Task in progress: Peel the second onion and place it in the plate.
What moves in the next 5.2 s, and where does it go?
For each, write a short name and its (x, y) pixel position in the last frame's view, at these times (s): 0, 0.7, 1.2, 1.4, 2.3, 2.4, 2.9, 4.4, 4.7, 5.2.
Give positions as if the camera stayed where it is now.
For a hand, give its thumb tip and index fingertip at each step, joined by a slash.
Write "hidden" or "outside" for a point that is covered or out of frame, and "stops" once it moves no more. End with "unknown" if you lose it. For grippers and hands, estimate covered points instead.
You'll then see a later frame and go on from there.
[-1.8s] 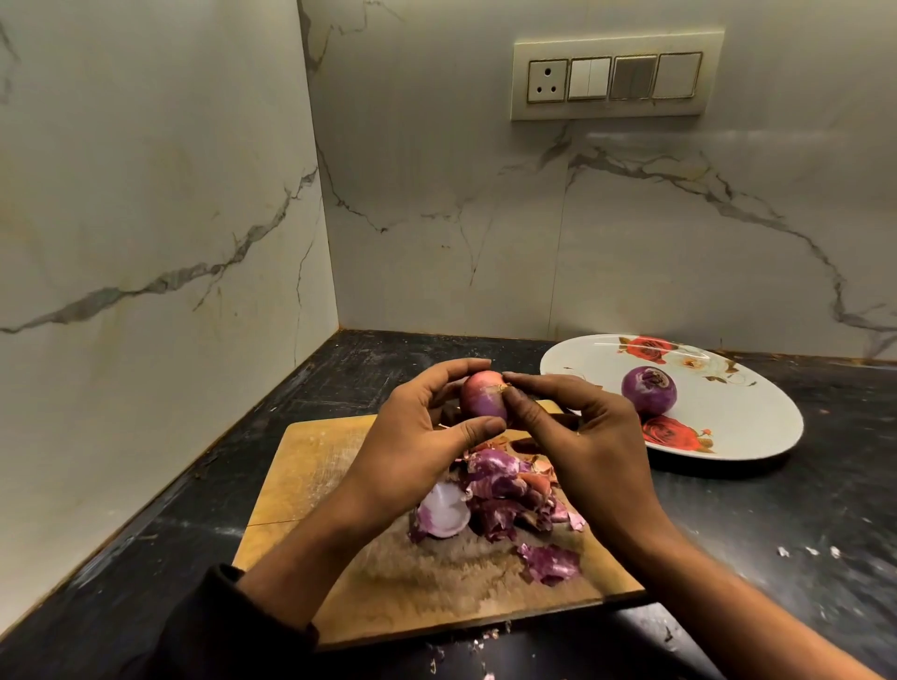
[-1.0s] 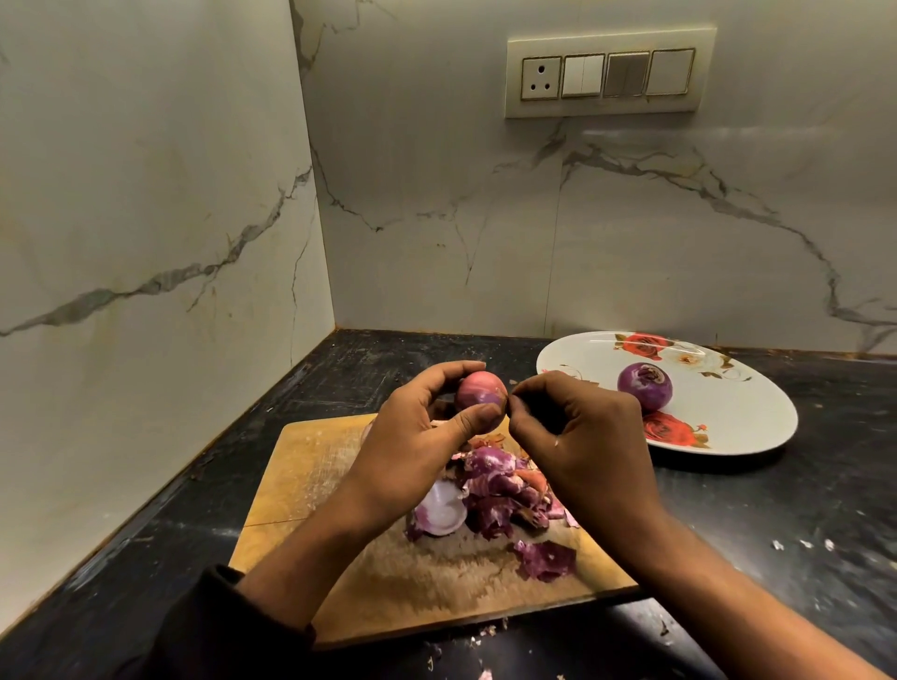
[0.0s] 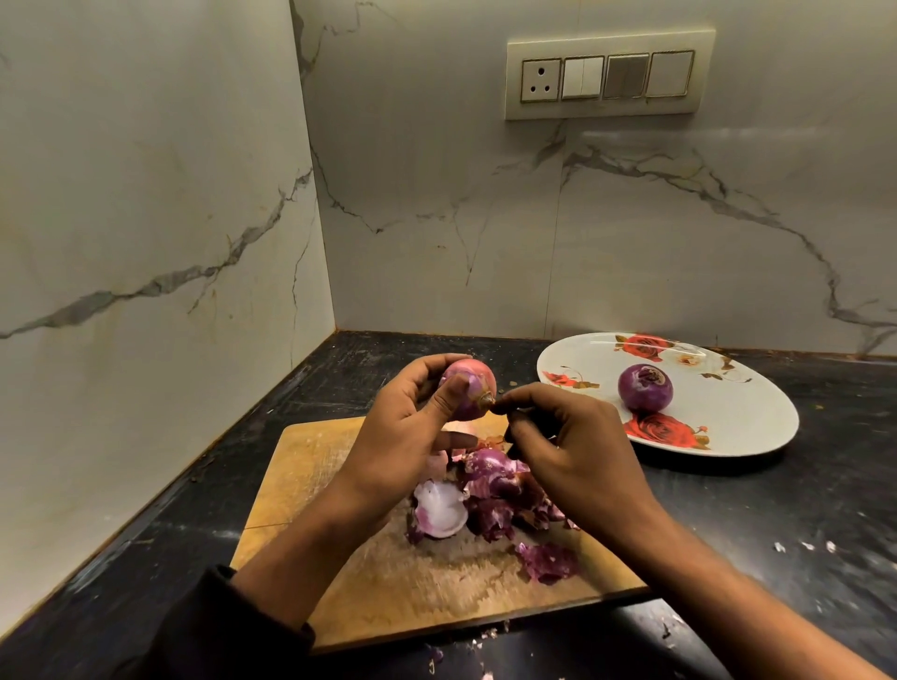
left hand: (462, 383)/(469, 361) (482, 399)/(475, 376) (488, 406)/(476, 379) (484, 403)/(476, 375) (477, 397)/(473, 376) (478, 397)/(476, 377) (460, 386)/(475, 367) (479, 406)/(485, 369) (472, 398)/(479, 366) (475, 400)/(486, 371)
right hand: (516, 417)/(490, 401) (495, 407)/(490, 406) (494, 405)/(497, 418) (501, 401)/(498, 407) (501, 391)/(500, 389) (504, 390)/(503, 390) (513, 381)/(512, 383) (504, 397)/(506, 397) (500, 389)/(497, 373) (513, 389)/(506, 387)

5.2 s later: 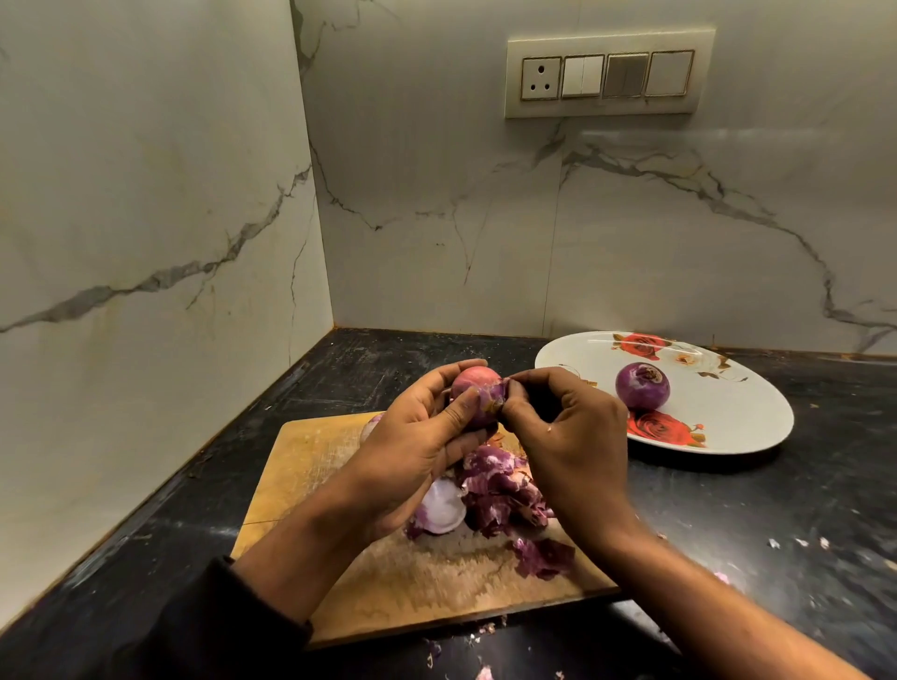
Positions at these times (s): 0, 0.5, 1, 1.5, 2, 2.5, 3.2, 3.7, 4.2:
left hand: (474, 397)/(485, 368) (452, 379)/(476, 363) (452, 380)/(470, 360) (461, 378)/(479, 375) (464, 381)/(480, 376) (457, 377)/(479, 375) (456, 376)/(478, 373) (463, 385)/(480, 373) (466, 387)/(483, 371)
right hand: (511, 386)/(505, 384) (515, 395)/(506, 390) (493, 383)/(495, 356) (498, 394)/(494, 380) (508, 390)/(506, 383) (500, 391)/(490, 372) (501, 386)/(491, 370) (497, 389)/(494, 379) (505, 386)/(500, 378)

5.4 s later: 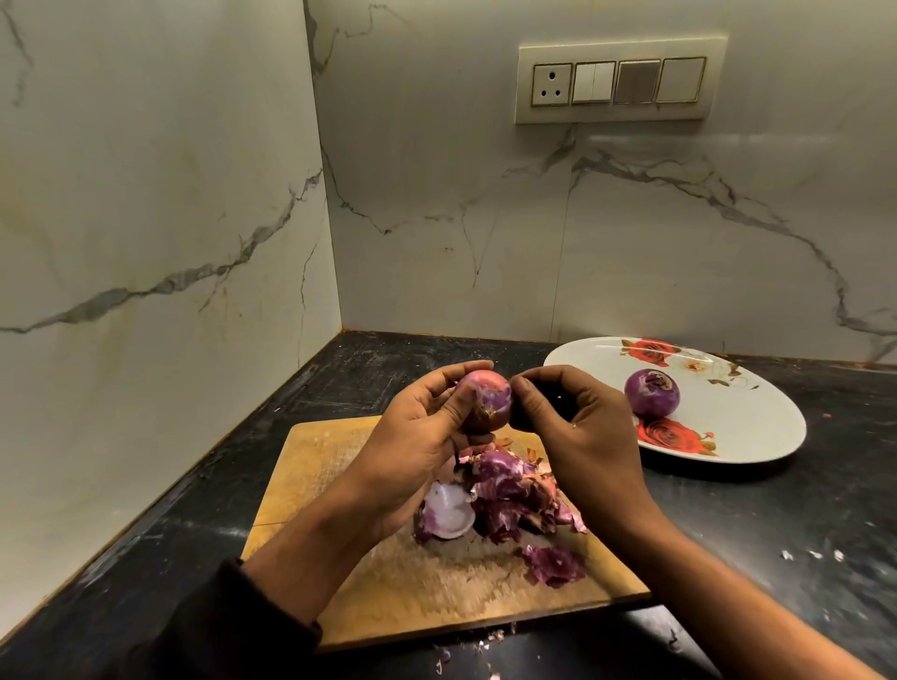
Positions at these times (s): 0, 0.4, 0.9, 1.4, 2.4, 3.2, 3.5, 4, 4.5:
small red onion: (484, 400) (467, 387) (477, 396) (486, 406) (483, 407) (483, 405) (483, 404) (484, 395) (472, 391)
left hand: (469, 389)/(487, 369) (446, 370)/(468, 361) (473, 382)/(486, 354) (494, 406)/(494, 379) (477, 397)/(491, 382) (475, 395)/(486, 377) (473, 391)/(485, 374) (473, 391)/(483, 368) (448, 371)/(475, 356)
right hand: (519, 388)/(510, 379) (508, 404)/(492, 390) (506, 394)/(497, 369) (515, 397)/(510, 398) (513, 391)/(502, 388) (512, 394)/(501, 376) (516, 392)/(507, 372) (529, 386)/(517, 384) (506, 415)/(491, 399)

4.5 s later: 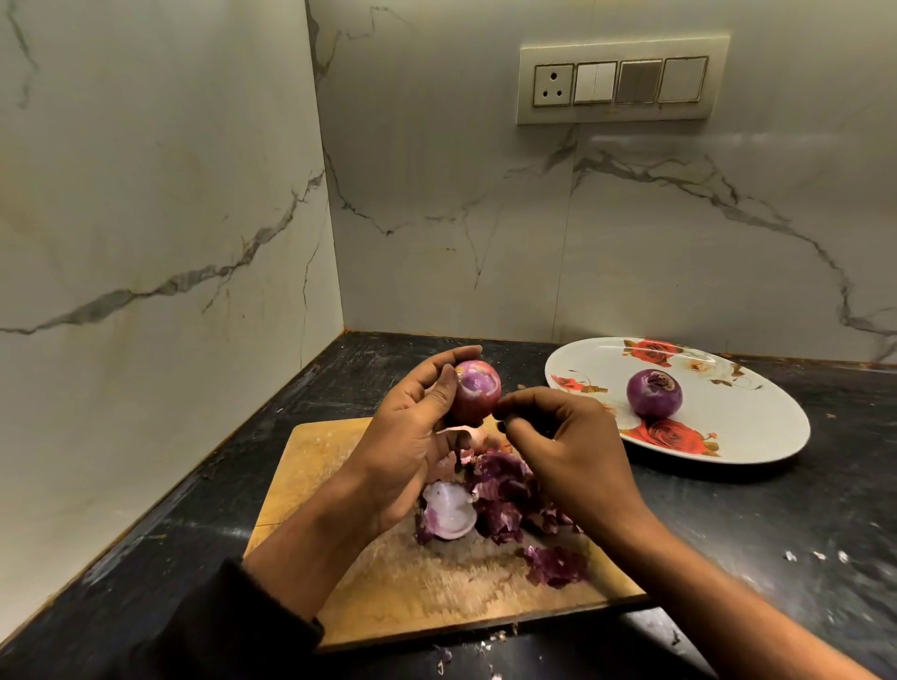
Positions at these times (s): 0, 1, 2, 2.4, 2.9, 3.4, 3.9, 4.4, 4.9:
small red onion: (474, 391) (484, 408) (488, 417) (479, 415) stops
left hand: (450, 372)/(477, 357) (477, 391)/(487, 380) (481, 400)/(492, 386) (470, 385)/(493, 383) (478, 392)/(496, 383) (479, 394)/(493, 382) (477, 392)/(488, 375) (478, 393)/(485, 372) (481, 398)/(489, 375)
right hand: (508, 415)/(493, 399) (508, 402)/(509, 407) (509, 396)/(504, 395) (501, 406)/(493, 393) (507, 397)/(507, 402) (507, 396)/(497, 397) (503, 395)/(493, 384) stops

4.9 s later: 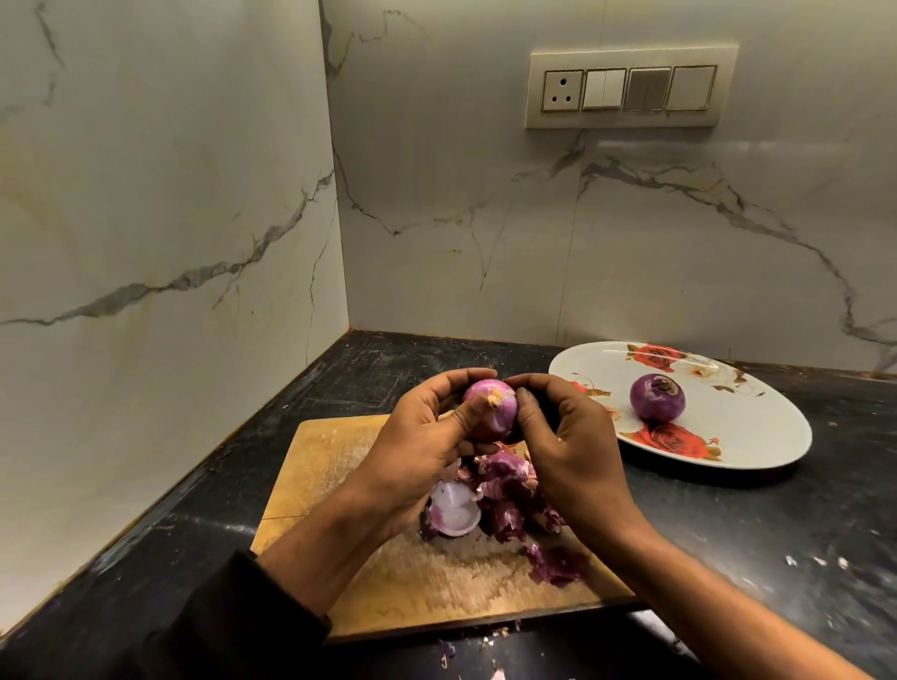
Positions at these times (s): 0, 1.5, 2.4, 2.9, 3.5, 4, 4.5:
small red onion: (489, 409) (484, 388) (480, 394) (490, 403) stops
left hand: (487, 398)/(495, 376) (461, 379)/(491, 368) (471, 376)/(488, 365) (476, 386)/(499, 374) (479, 386)/(504, 380) (483, 392)/(499, 377) (474, 381)/(500, 382)
right hand: (515, 397)/(503, 381) (520, 395)/(507, 383) (474, 429)/(498, 381) (471, 438)/(506, 390) (483, 434)/(504, 405) (486, 424)/(505, 405) (492, 421)/(507, 397)

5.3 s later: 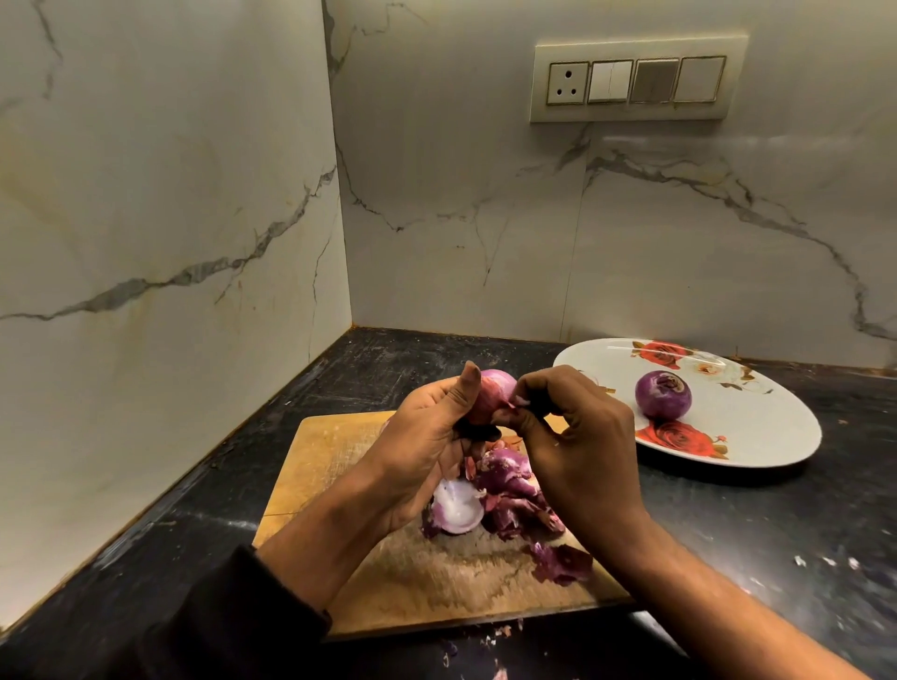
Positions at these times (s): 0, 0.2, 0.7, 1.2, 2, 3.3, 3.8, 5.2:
small red onion: (492, 398) (490, 399) (479, 379) (490, 394) (518, 399) (507, 401) (505, 407) (498, 409)
left hand: (474, 367)/(516, 394) (470, 364)/(514, 395) (440, 356)/(477, 362) (466, 366)/(490, 366) (500, 396)/(505, 364) (478, 389)/(489, 362) stops
right hand: (507, 414)/(514, 400) (509, 414)/(512, 402) (526, 411)/(513, 402) (511, 387)/(492, 383) (510, 403)/(510, 361) (498, 413)/(493, 370) (492, 417)/(488, 377) (489, 428)/(491, 370)

